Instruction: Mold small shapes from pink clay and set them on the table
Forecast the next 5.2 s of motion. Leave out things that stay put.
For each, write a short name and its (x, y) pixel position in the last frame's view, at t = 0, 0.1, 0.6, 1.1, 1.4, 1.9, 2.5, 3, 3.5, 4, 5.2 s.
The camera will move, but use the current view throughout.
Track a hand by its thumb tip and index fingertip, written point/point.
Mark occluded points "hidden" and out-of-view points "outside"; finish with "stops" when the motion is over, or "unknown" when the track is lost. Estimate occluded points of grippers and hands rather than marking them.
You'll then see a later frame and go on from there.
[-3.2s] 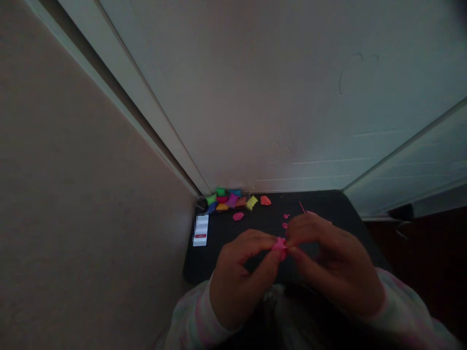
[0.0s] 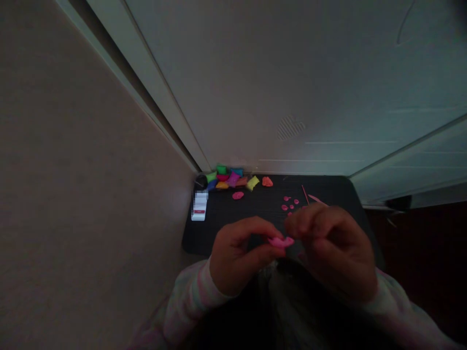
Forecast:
small lump of pink clay: (281, 242) (265, 241) (251, 234) (251, 241) (252, 244) (238, 238) (342, 223) (333, 224) (329, 226) (324, 244) (280, 234)
left hand: (281, 248)/(282, 243) (268, 241)/(267, 239) (257, 232)/(252, 239) (251, 234)/(254, 247) (249, 234)/(252, 249) (232, 234)/(239, 254) (203, 219)/(291, 217) (291, 318)/(284, 215) unknown
right hand: (314, 243)/(324, 242) (343, 230)/(342, 232) (401, 283)/(366, 253) unknown

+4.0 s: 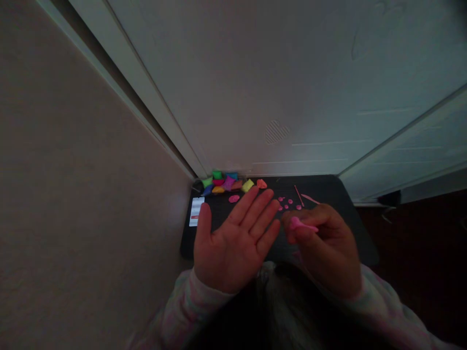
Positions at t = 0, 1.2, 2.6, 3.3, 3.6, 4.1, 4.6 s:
small lump of pink clay: (301, 226) (266, 222) (271, 229) (266, 230) (270, 229) (269, 224) (267, 223)
left hand: (207, 205)/(256, 188) (262, 222)/(270, 220) (270, 241)/(276, 225) (265, 235)/(266, 230) (268, 240)/(268, 222) (267, 229)/(269, 231) (264, 225)/(270, 220)
right hand: (292, 230)/(303, 233) (277, 227)/(269, 222) (270, 236)/(264, 216) (271, 237)/(261, 228) (275, 228)/(269, 233) (274, 228)/(270, 223) (268, 228)/(273, 229)

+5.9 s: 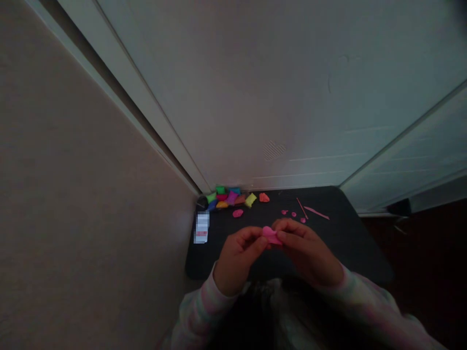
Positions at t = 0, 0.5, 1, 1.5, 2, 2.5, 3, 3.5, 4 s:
small lump of pink clay: (271, 235) (263, 228) (272, 237) (266, 227) (264, 226) (259, 222) (262, 221) (266, 225) (265, 225)
left hand: (267, 238)/(271, 237) (268, 235)/(265, 231) (271, 234)/(264, 232) (268, 236)/(262, 226) (262, 229)/(268, 227) (259, 222)/(255, 217) (258, 221)/(260, 215) (268, 230)/(271, 215) (263, 228)/(270, 217)
right hand: (276, 234)/(276, 237) (266, 235)/(267, 237) (271, 237)/(266, 235) (269, 232)/(261, 232) (265, 230)/(265, 234) (267, 230)/(260, 223) (267, 227)/(266, 226) (270, 229)/(271, 230) (271, 228)/(263, 216)

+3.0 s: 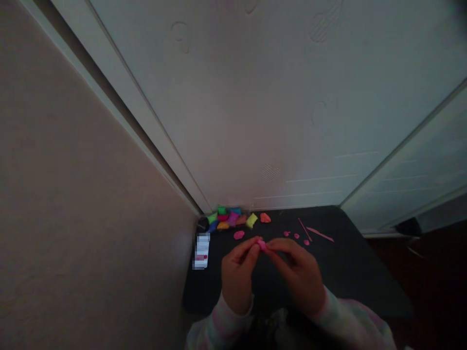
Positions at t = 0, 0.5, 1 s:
left hand: (258, 246)/(260, 239) (268, 255)/(271, 240) (263, 253)/(270, 241)
right hand: (267, 252)/(265, 251) (270, 254)/(271, 255) (271, 253)/(262, 241)

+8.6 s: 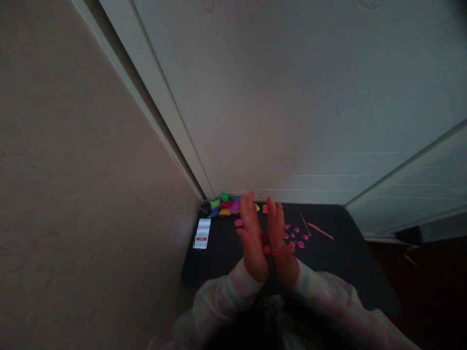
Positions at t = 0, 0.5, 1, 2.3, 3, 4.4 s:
small lump of pink clay: (267, 250) (268, 254) hidden (259, 237) (257, 238) (259, 244)
left hand: (233, 227)/(243, 196) (233, 220)/(242, 194) (234, 214)/(250, 197) (232, 210)/(261, 201) (235, 212)/(264, 208) (231, 216)/(269, 210)

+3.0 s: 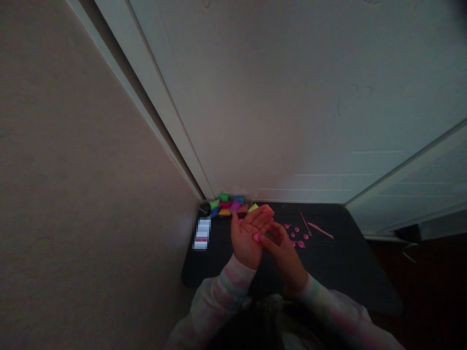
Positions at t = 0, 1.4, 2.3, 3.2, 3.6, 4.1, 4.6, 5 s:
left hand: (234, 211)/(263, 208) (231, 216)/(268, 209) (225, 217)/(256, 194) (232, 246)/(230, 243) (231, 250)/(230, 247) (235, 253)/(231, 247) (238, 255)/(235, 248) (238, 258)/(234, 248)
right hand: (258, 236)/(262, 224) (258, 241)/(248, 235) (258, 242)/(254, 233) unknown

